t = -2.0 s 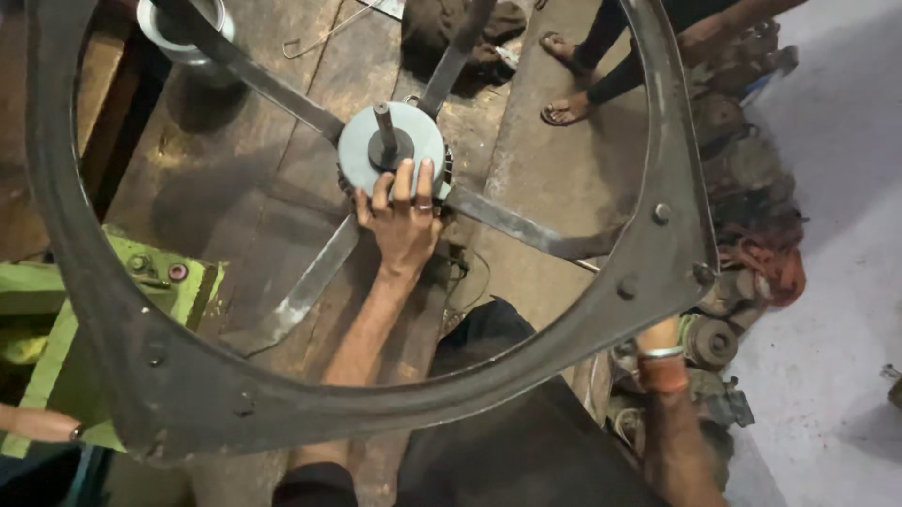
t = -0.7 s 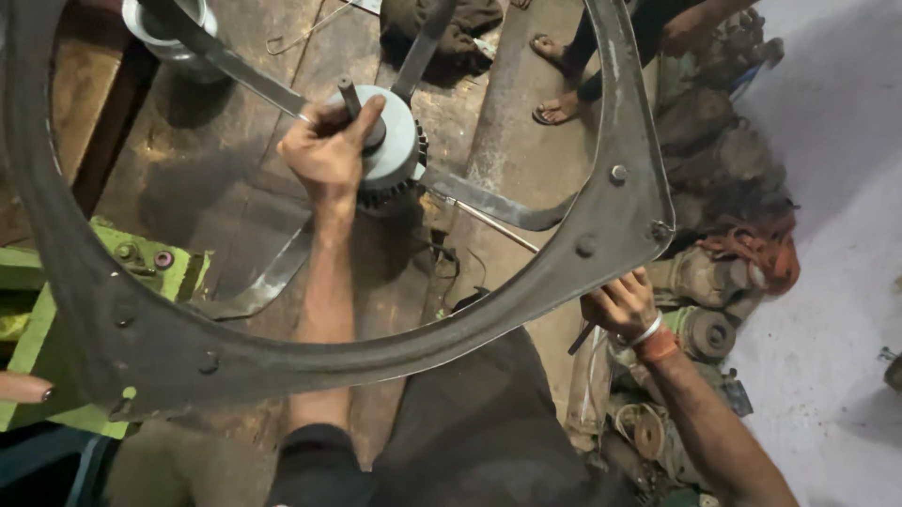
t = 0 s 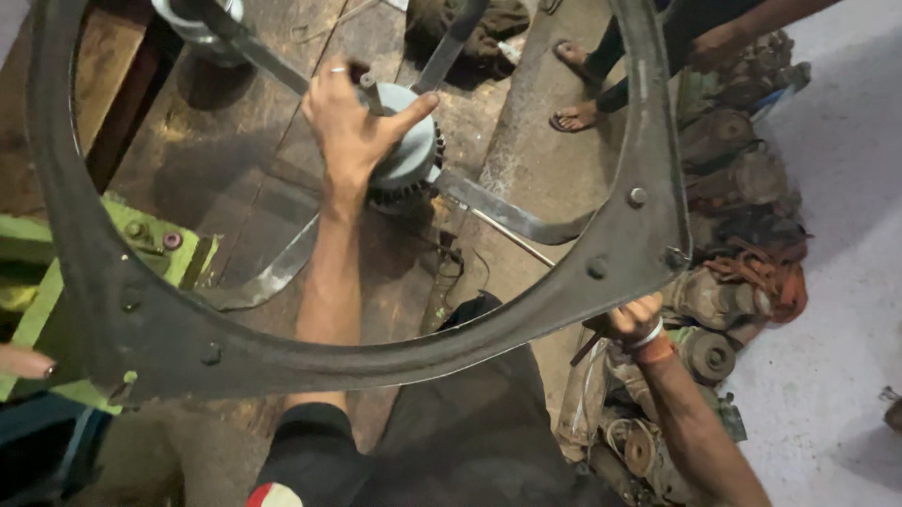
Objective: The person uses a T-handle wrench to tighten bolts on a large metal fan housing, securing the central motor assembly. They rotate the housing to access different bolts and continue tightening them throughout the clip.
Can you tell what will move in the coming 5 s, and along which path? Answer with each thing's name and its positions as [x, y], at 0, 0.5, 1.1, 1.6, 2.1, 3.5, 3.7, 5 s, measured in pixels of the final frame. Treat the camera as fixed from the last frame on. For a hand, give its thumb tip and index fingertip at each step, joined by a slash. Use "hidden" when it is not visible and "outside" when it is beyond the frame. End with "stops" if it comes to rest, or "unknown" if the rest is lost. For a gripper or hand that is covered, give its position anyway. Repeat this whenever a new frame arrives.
metal fan housing with motor: [386, 135] [391, 127] [389, 116] [394, 124] [392, 129] [390, 125] [390, 127] [383, 142]
T-handle socket wrench: [541, 256] [561, 267] [548, 248] [526, 263] [551, 241] [576, 259] [581, 264] [541, 251]
left hand: [424, 94]/[365, 78] [386, 89]/[379, 72] [396, 74]/[364, 72] [425, 175]/[426, 128] [415, 108]/[360, 92] [389, 92]/[373, 92] [390, 94]/[376, 87] [402, 106]/[360, 90]
right hand: [614, 299]/[599, 283] [602, 298]/[599, 279] [589, 303]/[597, 284] [569, 309]/[579, 310] [608, 271]/[610, 255] [643, 337]/[629, 317] [639, 358]/[638, 331] [604, 286]/[602, 287]

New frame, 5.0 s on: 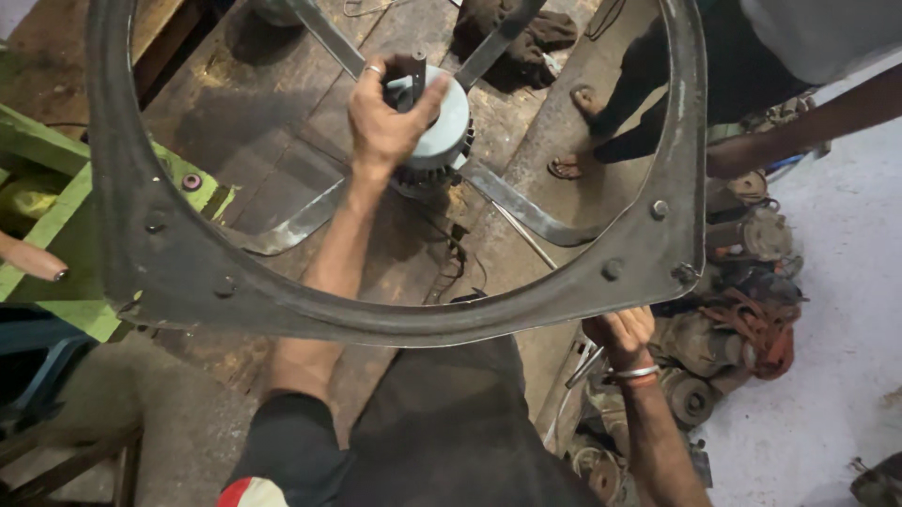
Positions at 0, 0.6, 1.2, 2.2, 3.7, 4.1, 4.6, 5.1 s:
T-handle socket wrench: [544, 256] [544, 264] [544, 258] [546, 255] [557, 267] [565, 274] [545, 260] [527, 266]
left hand: [446, 84]/[409, 62] [450, 91]/[414, 92] [429, 83]/[414, 63] [461, 186]/[458, 96] [433, 89]/[417, 71] [436, 87]/[421, 64] [440, 77]/[420, 54] [449, 84]/[403, 84]
right hand: [599, 301]/[597, 301] [593, 307]/[598, 310] [592, 304]/[598, 297] [588, 305]/[604, 300] [583, 296]/[594, 291] [581, 295]/[593, 289] [577, 284]/[590, 278] [559, 314]/[577, 312]

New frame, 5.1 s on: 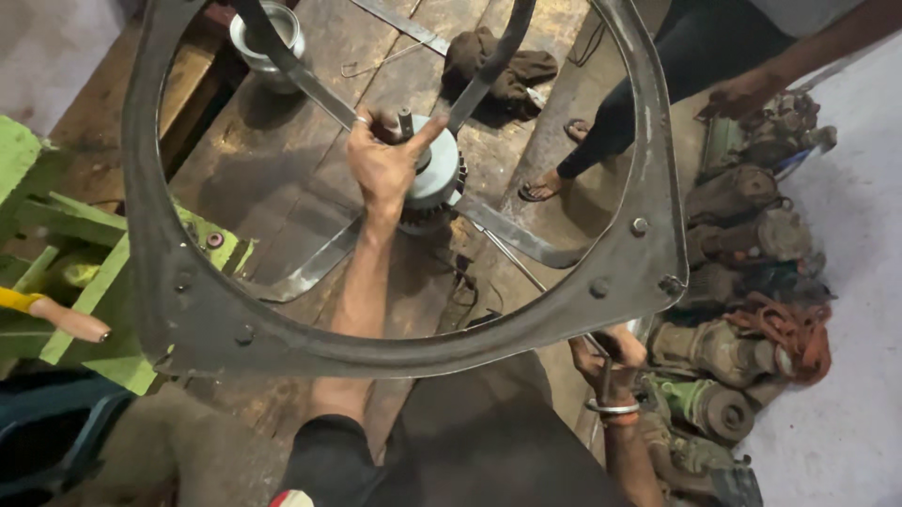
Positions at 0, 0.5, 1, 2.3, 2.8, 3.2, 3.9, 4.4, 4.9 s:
metal fan housing with motor: [413, 159] [417, 160] [413, 157] [419, 154] [417, 155] [424, 147] [416, 159] [437, 158] [420, 147]
T-handle socket wrench: [536, 282] [538, 279] [559, 279] [545, 273] [558, 278] [573, 290] [610, 347] [646, 331] [593, 368]
left hand: [438, 120]/[396, 125] [440, 123]/[412, 116] [422, 114]/[419, 106] [457, 208]/[456, 165] [425, 124]/[411, 116] [428, 125]/[410, 105] [319, 294]/[314, 288] [429, 319]/[412, 316] [570, 251]/[571, 233]
right hand: [572, 326]/[590, 322] [578, 321]/[594, 319] [600, 305]/[612, 302] [589, 318]/[602, 317] [600, 312]/[608, 305] [597, 316]/[609, 318] [660, 364]/[653, 390] [647, 362]/[637, 379] [601, 403]/[606, 421]

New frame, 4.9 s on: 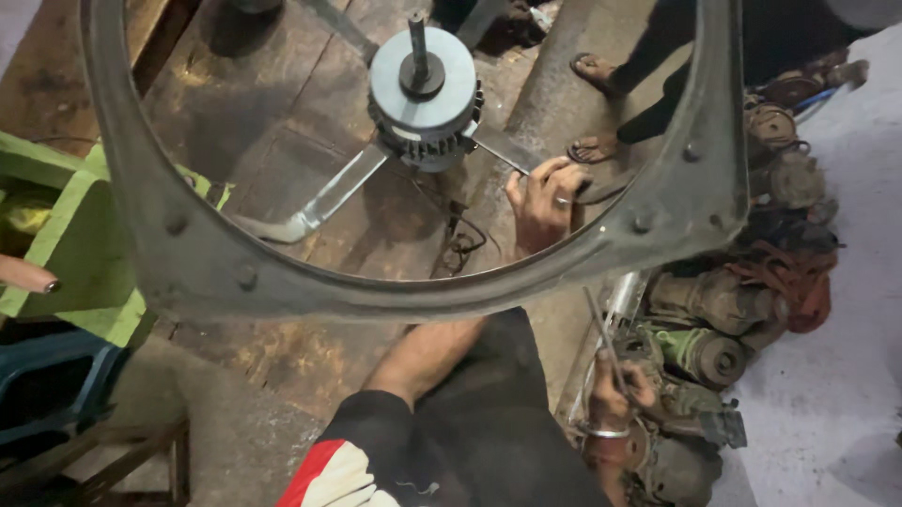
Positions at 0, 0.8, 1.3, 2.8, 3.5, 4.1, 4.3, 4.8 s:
metal fan housing with motor: [423, 79] [406, 74] [409, 74] [407, 63] [421, 69] [411, 78] [414, 76] [407, 66]
T-handle socket wrench: [598, 318] [550, 222] [569, 221] [560, 216] [578, 218] [568, 224] [579, 239] [550, 221]
left hand: [584, 195]/[587, 175] [463, 146]/[448, 85] [462, 135]/[453, 85] [452, 175]/[455, 102] [468, 125]/[473, 87] [420, 45]/[401, 27] [417, 46]/[403, 25] [437, 85]/[388, 47]
right hand: [605, 352]/[610, 369] [592, 262]/[605, 270] [621, 252]/[630, 244] [609, 257]/[618, 251] [624, 234]/[635, 235] [609, 215]/[627, 222] [596, 259]/[616, 268] [594, 253]/[619, 267]

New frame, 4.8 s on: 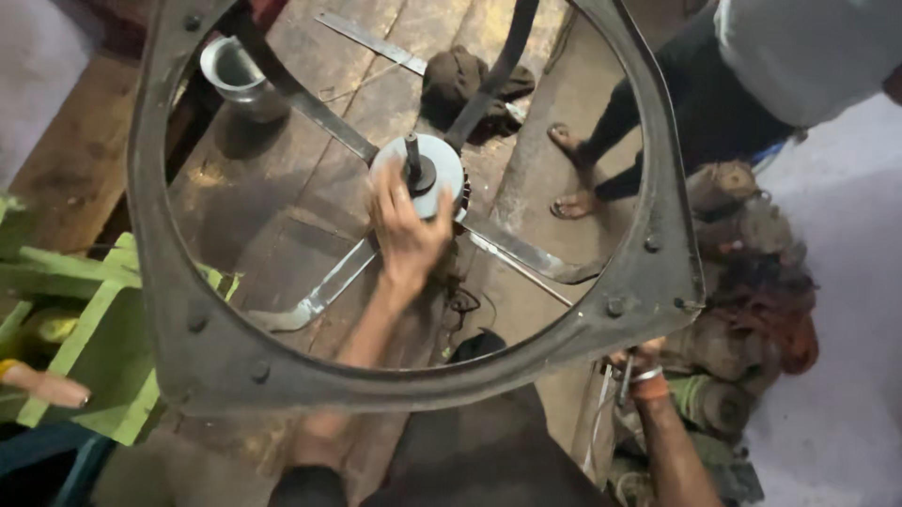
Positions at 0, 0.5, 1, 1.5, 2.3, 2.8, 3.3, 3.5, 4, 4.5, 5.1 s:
T-handle socket wrench: [554, 293] [617, 365] [648, 356] [548, 327] [558, 292] [563, 295] [571, 302] [561, 299] [542, 301] [564, 287] [587, 290]
left hand: [445, 189]/[400, 161] [328, 313]/[312, 306] [502, 337]/[489, 324] [450, 248]/[437, 197] [453, 226]/[437, 187] [425, 148]/[378, 127] [419, 155]/[399, 136] [420, 148]/[391, 126] [439, 224]/[451, 184] [454, 214]/[452, 182] [418, 142]/[395, 119]
right hand: [599, 324]/[624, 335] [637, 401]/[631, 422] [643, 393]/[640, 415] [580, 371]/[601, 398] [597, 338]/[618, 317] [594, 323]/[616, 301] [591, 319]/[606, 307] [594, 326]/[607, 318] [589, 340]/[599, 344] [612, 295]/[617, 289] [613, 312]/[623, 309]

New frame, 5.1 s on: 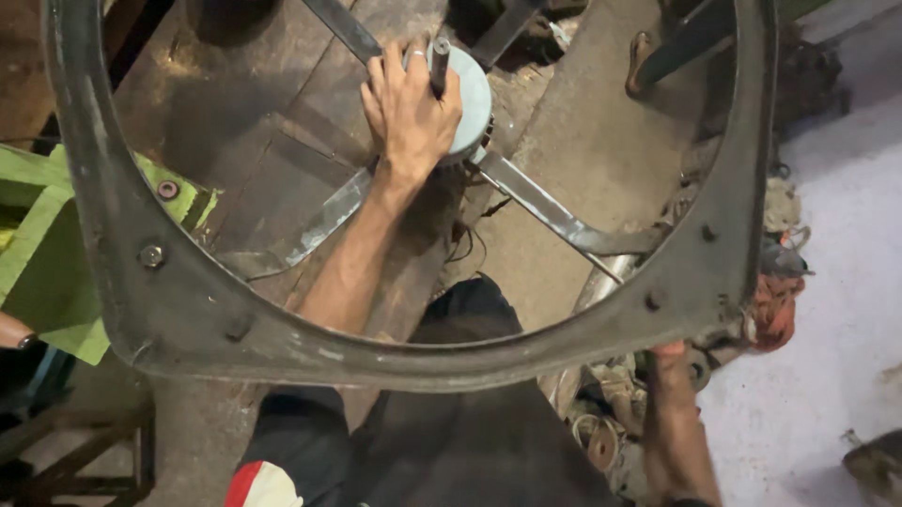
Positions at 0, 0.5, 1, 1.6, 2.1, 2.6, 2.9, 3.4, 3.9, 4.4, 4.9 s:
metal fan housing with motor: [437, 101] [440, 102] [450, 112] [462, 111] [435, 113] [432, 106] [438, 103] [435, 115] [436, 100] stops
T-handle socket wrench: [603, 268] [584, 260] [627, 341] [599, 311] [545, 274] [553, 265] [561, 267] [564, 269] [598, 277] [576, 270] [566, 265]
left hand: [449, 76]/[425, 42] [467, 86]/[422, 51] [328, 259]/[309, 248] [544, 292]/[530, 273] [484, 192]/[461, 117] [477, 184]/[464, 120] [475, 185]/[465, 116] [473, 191]/[466, 101] [475, 172]/[467, 93] [476, 176]/[470, 97] [479, 168]/[472, 109]
right hand: [627, 294]/[638, 292] [627, 282]/[643, 281] [630, 361]/[645, 387] [629, 368]/[636, 390] [577, 329]/[597, 356] [602, 316]/[612, 316] [606, 316]/[611, 320] [597, 312]/[606, 308] [626, 294]/[634, 289] [605, 326]/[615, 321] [608, 305]/[617, 300]

